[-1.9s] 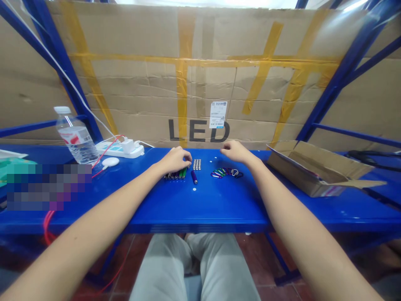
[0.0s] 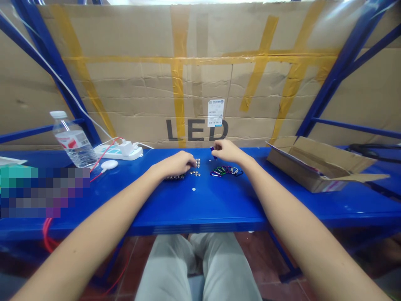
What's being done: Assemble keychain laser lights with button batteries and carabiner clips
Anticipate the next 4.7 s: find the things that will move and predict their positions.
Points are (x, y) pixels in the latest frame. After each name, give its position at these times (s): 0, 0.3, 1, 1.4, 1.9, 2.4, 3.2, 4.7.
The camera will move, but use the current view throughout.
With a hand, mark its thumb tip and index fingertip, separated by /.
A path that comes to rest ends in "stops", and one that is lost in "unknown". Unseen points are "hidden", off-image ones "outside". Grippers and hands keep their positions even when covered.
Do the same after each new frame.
purple laser light body: (213, 153) (213, 153) (213, 153) (213, 153) (209, 154) (204, 162) stops
silver button battery: (192, 174) (192, 174) (192, 174) (192, 174) (192, 173) (192, 173) (202, 158) hidden
left hand: (189, 166)/(197, 169) (189, 169)/(198, 175) (187, 167)/(196, 172) (188, 163)/(197, 167) (190, 171)/(191, 174) (189, 174)/(191, 176) (201, 161)/(205, 161) (194, 171)/(198, 173)
right hand: (215, 152)/(216, 152) (215, 153)/(215, 153) (215, 153)/(215, 153) (215, 153)/(215, 153) (210, 155)/(209, 153) (208, 164)/(205, 162) (208, 165)/(201, 162) (210, 164)/(205, 161)

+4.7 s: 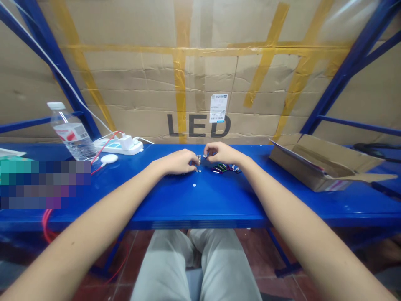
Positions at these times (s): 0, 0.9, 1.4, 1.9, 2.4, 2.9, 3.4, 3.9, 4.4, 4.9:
purple laser light body: (206, 159) (204, 160) (204, 159) (204, 161) (204, 162) (205, 160) (204, 161) (201, 163) (203, 156) (199, 150)
silver button battery: (197, 170) (199, 160) (203, 157) (202, 158) hidden hidden hidden hidden hidden hidden
silver button battery: (200, 171) (200, 171) (200, 171) (200, 171) (199, 170) (203, 157) hidden hidden hidden hidden
left hand: (195, 167)/(199, 169) (195, 164)/(196, 167) (203, 161)/(204, 161) (199, 160)/(201, 161) (198, 170)/(199, 171) (204, 161)/(204, 163) (187, 152)/(190, 154) (191, 156)/(195, 157) (202, 160)/(204, 157) (201, 154)/(200, 150)
right hand: (211, 160)/(206, 157) (209, 163)/(204, 162) (204, 166)/(203, 165) (206, 166)/(203, 164) (208, 166)/(204, 164) (205, 166)/(204, 164) (205, 166)/(204, 163) (203, 169)/(201, 166) (203, 163)/(204, 162) (200, 153)/(204, 155)

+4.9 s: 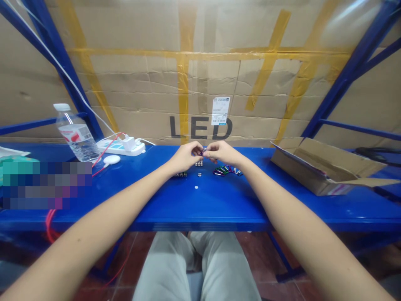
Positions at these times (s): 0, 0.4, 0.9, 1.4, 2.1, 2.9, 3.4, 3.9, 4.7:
purple laser light body: (202, 152) (187, 144) (196, 147) (199, 151) (200, 153) (200, 152) (199, 154) (202, 152) (204, 154)
small metal end cap: (200, 175) (198, 174) (204, 145) (203, 150) (204, 153) (205, 153) stops
left hand: (203, 156)/(203, 152) (189, 142)/(191, 139) (202, 151)/(203, 149) (199, 147)/(197, 157) (200, 152)/(201, 158) (203, 154)/(203, 155) (202, 154)/(205, 152) (203, 151)/(205, 155) (205, 156)/(205, 160)
right hand: (202, 156)/(206, 157) (200, 177)/(200, 176) (206, 143)/(206, 145) (206, 151)/(205, 155) (205, 154)/(209, 160) (204, 155)/(211, 160) (203, 155)/(210, 160) (204, 154)/(211, 159) (210, 158)/(211, 158)

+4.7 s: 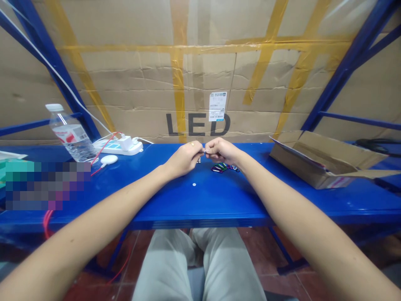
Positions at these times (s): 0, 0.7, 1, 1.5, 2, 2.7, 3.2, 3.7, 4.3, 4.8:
purple laser light body: (201, 150) (201, 151) (202, 150) (193, 143) (194, 145) (193, 147) (193, 146) (194, 147) (196, 145) (193, 145)
small metal end cap: (204, 150) (204, 151) (205, 150) (199, 143) stops
carabiner clip: hidden hidden hidden hidden (207, 169) (204, 148) (204, 147) (205, 145) stops
left hand: (202, 152)/(202, 156) (202, 152)/(201, 155) (201, 151)/(202, 155) (196, 145)/(201, 142) (197, 147)/(201, 145) (200, 148)/(198, 150) (199, 147)/(198, 149) (199, 149)/(198, 143) (197, 148)/(201, 146) (195, 147)/(196, 144)
right hand: (207, 154)/(209, 155) (206, 153)/(210, 156) (205, 153)/(210, 154) (217, 165)/(217, 165) (212, 170)/(211, 170) (202, 146)/(206, 146) (202, 146)/(208, 143) (203, 147)/(207, 146) (206, 145)/(205, 148) (205, 141)/(207, 143)

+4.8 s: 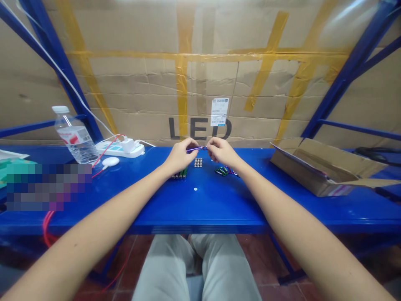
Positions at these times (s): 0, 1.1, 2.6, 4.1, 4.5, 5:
left hand: (197, 151)/(198, 148) (187, 128)/(203, 138) (174, 125)/(198, 136) (175, 125)/(198, 138) (175, 125)/(198, 138) (197, 142)/(199, 145)
right hand: (207, 146)/(209, 148) (198, 157)/(199, 159) (198, 160)/(197, 165) (199, 159)/(201, 164) (199, 159)/(201, 164) (201, 157)/(201, 161)

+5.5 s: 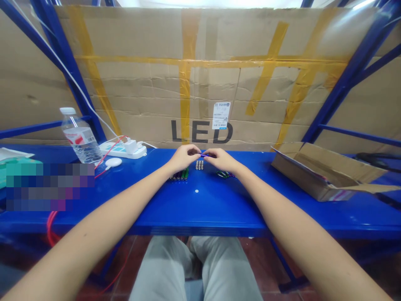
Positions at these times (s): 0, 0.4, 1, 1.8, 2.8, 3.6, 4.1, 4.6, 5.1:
small metal end cap: hidden (207, 151) (207, 158) stops
left hand: (201, 155)/(201, 154) (197, 150)/(194, 150) (196, 154)/(195, 153) (193, 156)/(195, 156) (194, 157)/(196, 157) (193, 157)/(195, 157) (194, 158)/(196, 158) (193, 158)/(196, 158) (188, 156)/(191, 158)
right hand: (205, 158)/(201, 157) (211, 153)/(209, 149) (210, 157)/(207, 159) (210, 159)/(207, 159) (213, 160)/(211, 161) (215, 158)/(210, 159) (215, 159)/(211, 160) (215, 159)/(211, 160) (220, 158)/(213, 157)

